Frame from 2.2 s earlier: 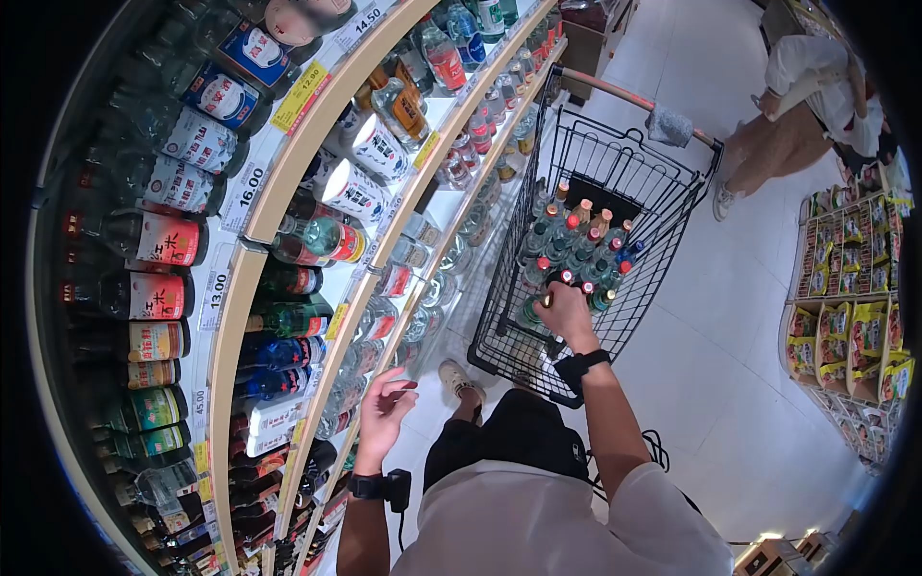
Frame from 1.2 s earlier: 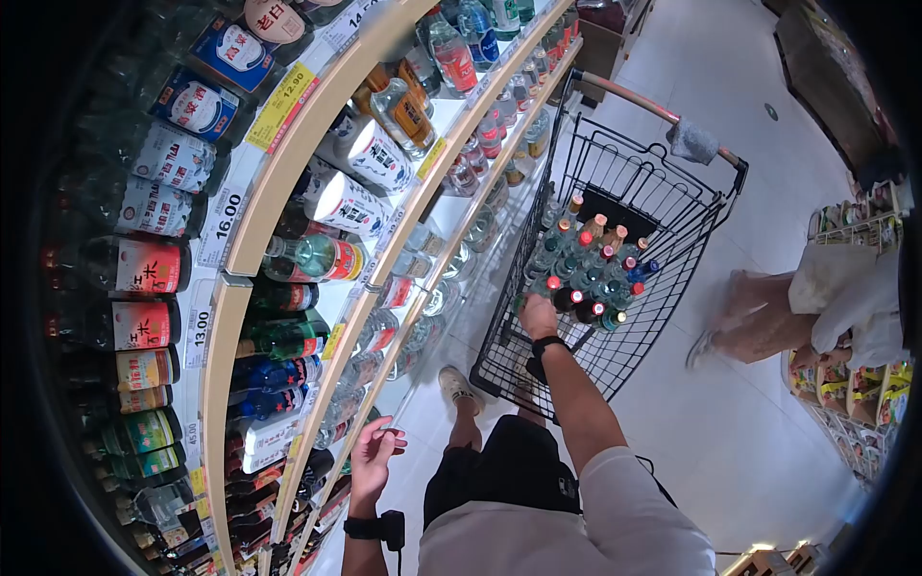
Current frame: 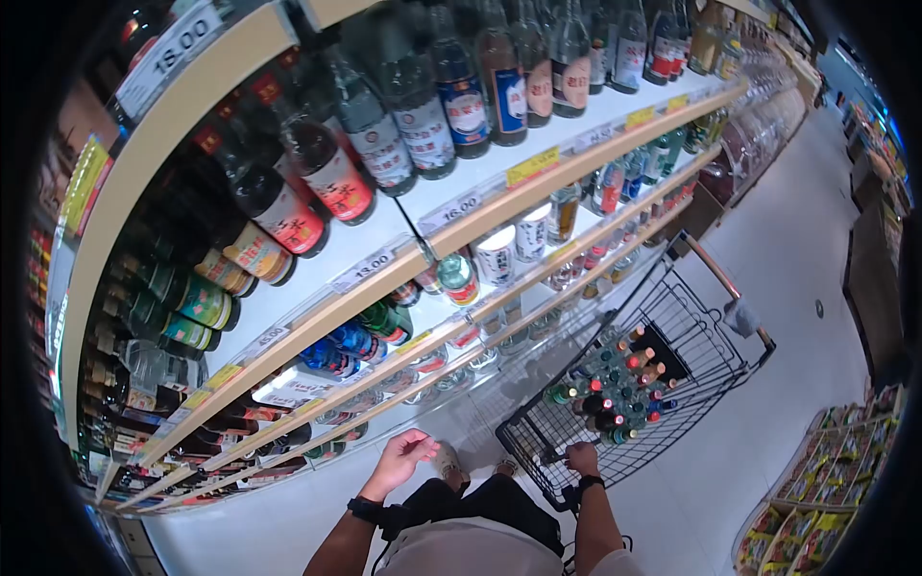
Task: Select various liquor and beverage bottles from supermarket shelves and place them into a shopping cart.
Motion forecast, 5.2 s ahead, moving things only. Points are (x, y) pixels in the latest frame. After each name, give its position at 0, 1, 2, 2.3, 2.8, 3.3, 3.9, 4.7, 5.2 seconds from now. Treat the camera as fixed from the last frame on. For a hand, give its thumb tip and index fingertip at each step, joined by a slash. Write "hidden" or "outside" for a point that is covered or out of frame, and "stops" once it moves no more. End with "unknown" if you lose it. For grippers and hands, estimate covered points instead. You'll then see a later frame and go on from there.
black wire shopping cart: (634, 374) (634, 374) (601, 423) (587, 424) (565, 445) (549, 453) (545, 460) stops
left hand: (429, 441)/(434, 444) (327, 491)/(329, 492) (296, 525)/(299, 526) (294, 540)/(297, 541) (287, 558)/(289, 558) (270, 551)/(272, 552) (225, 499)/(228, 498) (198, 480)/(199, 478) (189, 484)/(189, 482)
right hand: (567, 448)/(566, 452) (489, 484)/(523, 461) (479, 511)/(481, 498) (469, 509)/(466, 504) (444, 515)/(446, 504) (435, 518)/(437, 510) (408, 526)/(410, 523) (232, 459)/(239, 447) (112, 383)/(112, 352)

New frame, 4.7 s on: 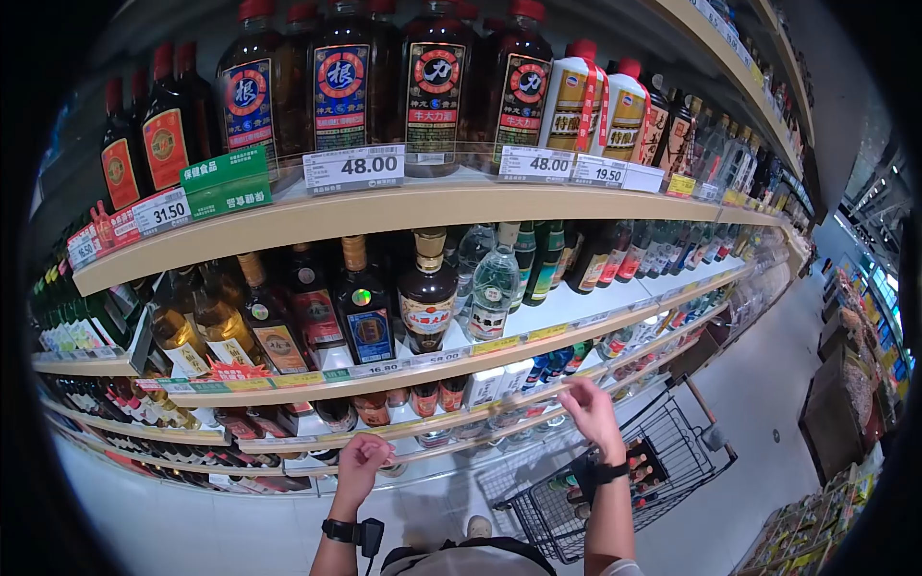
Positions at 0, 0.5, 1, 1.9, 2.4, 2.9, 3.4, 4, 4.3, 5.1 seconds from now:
clear liquor bottle with cream cap: (494, 288) (494, 288) (500, 287) (561, 301) (528, 427) (526, 480) (543, 501) (586, 498) (612, 508) (590, 503)
left hand: (385, 448)/(383, 446) (381, 450)/(377, 447) (397, 433)/(394, 432) (419, 430)/(417, 421) (492, 478)/(487, 425) (481, 520)/(496, 488) (492, 538)/(510, 501) (544, 530)/(552, 495) (585, 528)/(598, 492) (556, 488)/(559, 475)
right hand: (562, 395)/(565, 387) (510, 267)/(527, 244) (499, 282)/(516, 261) (587, 285)/(594, 272) (552, 412)/(561, 392) (569, 458)/(556, 463) (594, 481)/(600, 470) (645, 475)/(649, 470) (665, 487)/(674, 487) (600, 501)/(606, 498)

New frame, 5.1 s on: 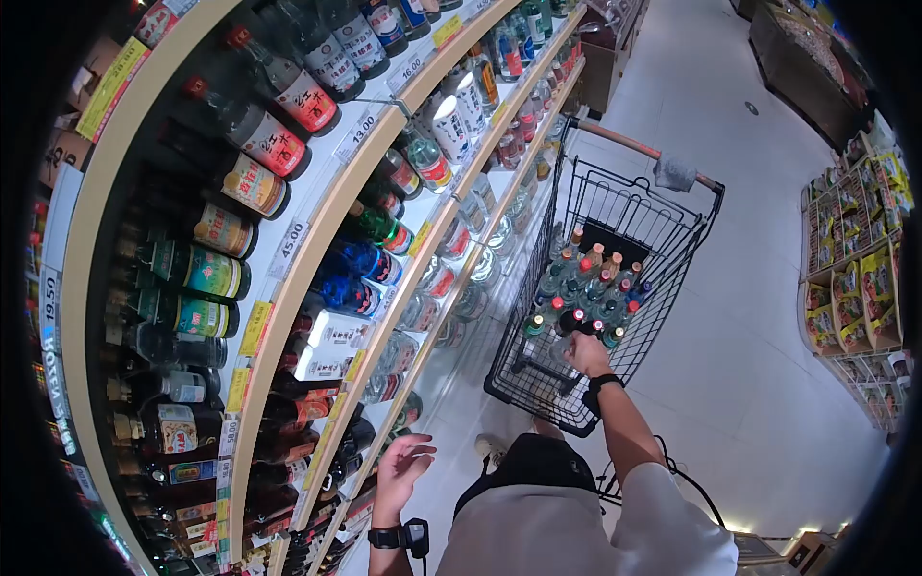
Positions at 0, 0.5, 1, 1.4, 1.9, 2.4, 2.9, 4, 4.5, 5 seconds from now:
round brown gold-capped bottle with attached mini bottle: (173, 431) (173, 431) (173, 431) (173, 431) (173, 431) (173, 431) (173, 431) (171, 432) (164, 484) (277, 490)
left hand: (430, 459)/(425, 439) (444, 457)/(440, 439) (460, 444)/(453, 423) (426, 429)/(425, 426) (345, 459)/(349, 457) (254, 492)/(245, 487) (164, 469)/(138, 463) (146, 435)/(138, 429) (154, 497)/(135, 491) (276, 517)/(248, 494)
right hand: (568, 355)/(574, 344) (554, 343)/(562, 334) (554, 340)/(559, 328) (558, 335)/(564, 338) (461, 329)/(481, 342) (257, 420)/(261, 409) (181, 417)/(157, 384) (185, 420)/(165, 386) (173, 468)/(141, 436) (326, 498)/(299, 473)

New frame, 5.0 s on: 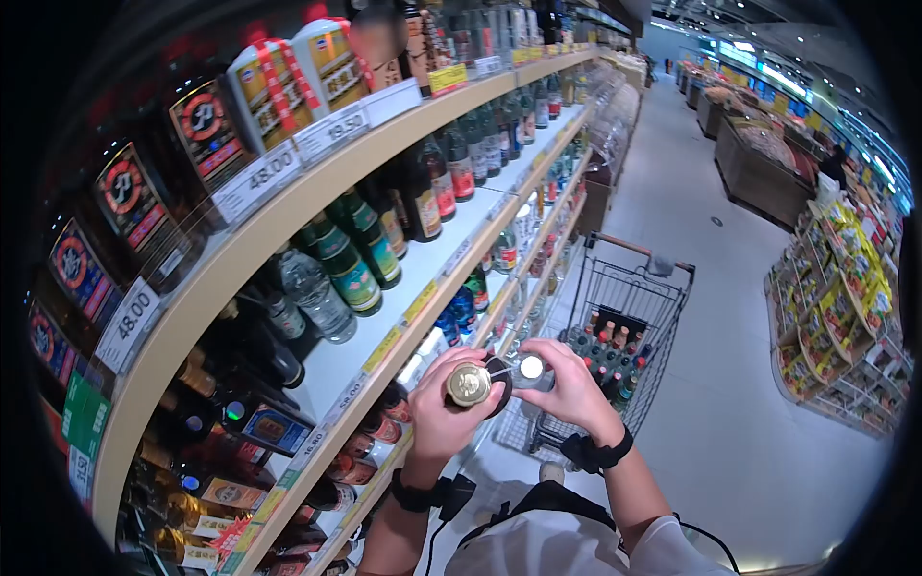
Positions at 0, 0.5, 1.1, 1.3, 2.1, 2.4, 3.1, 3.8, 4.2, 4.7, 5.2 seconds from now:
black wire shopping cart: (611, 343) (611, 343) (611, 343) (611, 343) (611, 343) (611, 343) (611, 343) (611, 343) (611, 343) (602, 349) (595, 361)
round brown gold-capped bottle with attached mini bottle: (481, 384) (587, 386) (617, 403) (617, 409) (601, 413) stops
left hand: (499, 389)/(479, 364) (613, 373)/(604, 358) (635, 390)/(635, 370) (633, 398)/(636, 375) (544, 406)/(539, 396) (549, 407)/(544, 399) (550, 407)/(548, 400) (558, 387)/(557, 381) (539, 397)/(535, 395) (501, 439)/(497, 437) (431, 506)/(427, 505)
right hand: (520, 393)/(523, 349) (621, 392)/(624, 359) (640, 379)/(644, 363) (638, 384)/(642, 371) (611, 400)/(621, 394) (607, 397)/(614, 393) (603, 397)/(610, 390) (636, 384)/(634, 384) (620, 383)/(624, 396) (586, 433)/(585, 430) (574, 470)/(583, 440)

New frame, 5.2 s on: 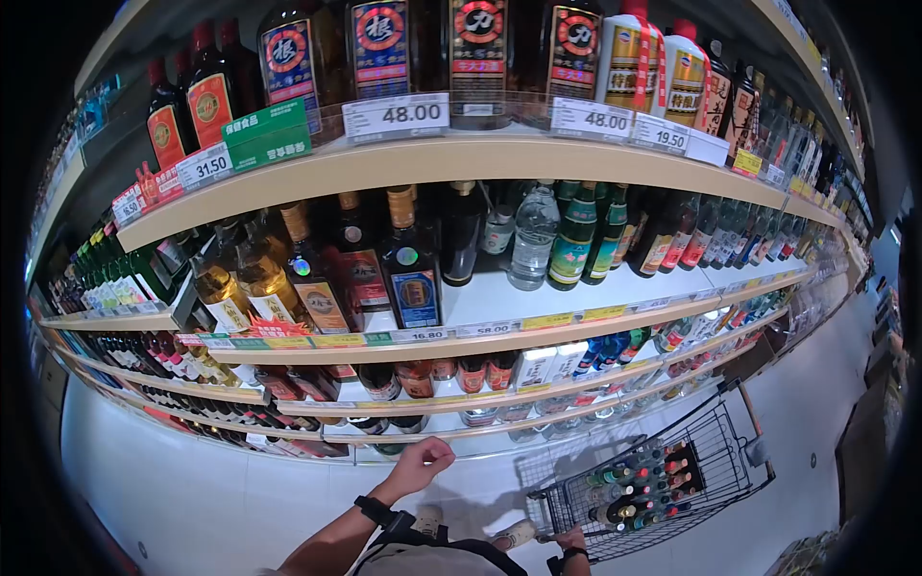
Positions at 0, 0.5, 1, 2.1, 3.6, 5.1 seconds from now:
black wire shopping cart: (651, 478) (647, 483) (634, 487) (629, 495) stops
dark flat bottle with blue label: (412, 281) (412, 281) (412, 281) (412, 281) (431, 283) (503, 525)
left hand: (452, 460)/(449, 456) (376, 457)/(373, 454) (381, 451)/(378, 446) (351, 435)/(350, 431) (383, 335)/(354, 277) (467, 545)/(481, 516)
right hand: (550, 538)/(579, 524) (537, 535)/(564, 525) (516, 536)/(539, 529) (490, 420)/(511, 403) (381, 287)/(449, 261) (527, 529)/(531, 525)

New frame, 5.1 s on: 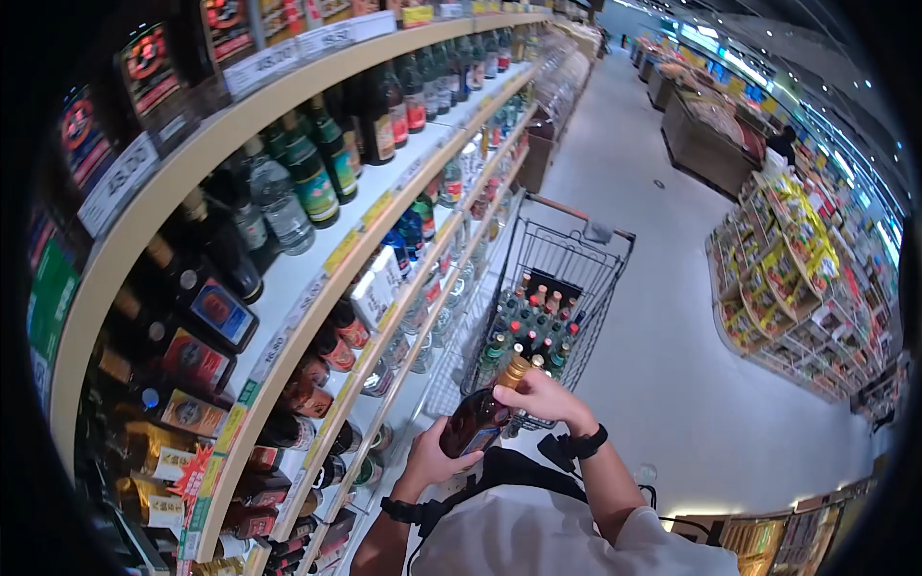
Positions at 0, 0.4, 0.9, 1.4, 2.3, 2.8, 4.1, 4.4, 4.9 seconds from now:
dark flat bottle with blue label: (481, 415) (522, 386) (559, 362) (542, 384) (545, 385) (544, 378) hidden hidden hidden
left hand: (481, 454)/(460, 427) (522, 417)/(507, 387) (489, 390)/(478, 370) (464, 396)/(459, 384) (479, 395)/(476, 385) (480, 396)/(476, 387) (346, 468)/(344, 462) (303, 497)/(290, 483) (247, 518)/(227, 507)
right hand: (494, 393)/(495, 391) (546, 360)/(559, 361) (566, 353)/(575, 356) (550, 378)/(556, 378) (547, 378)/(553, 379) (544, 374)/(551, 377) (458, 351)/(460, 359) (391, 381)/(387, 382) (204, 406)/(194, 371)

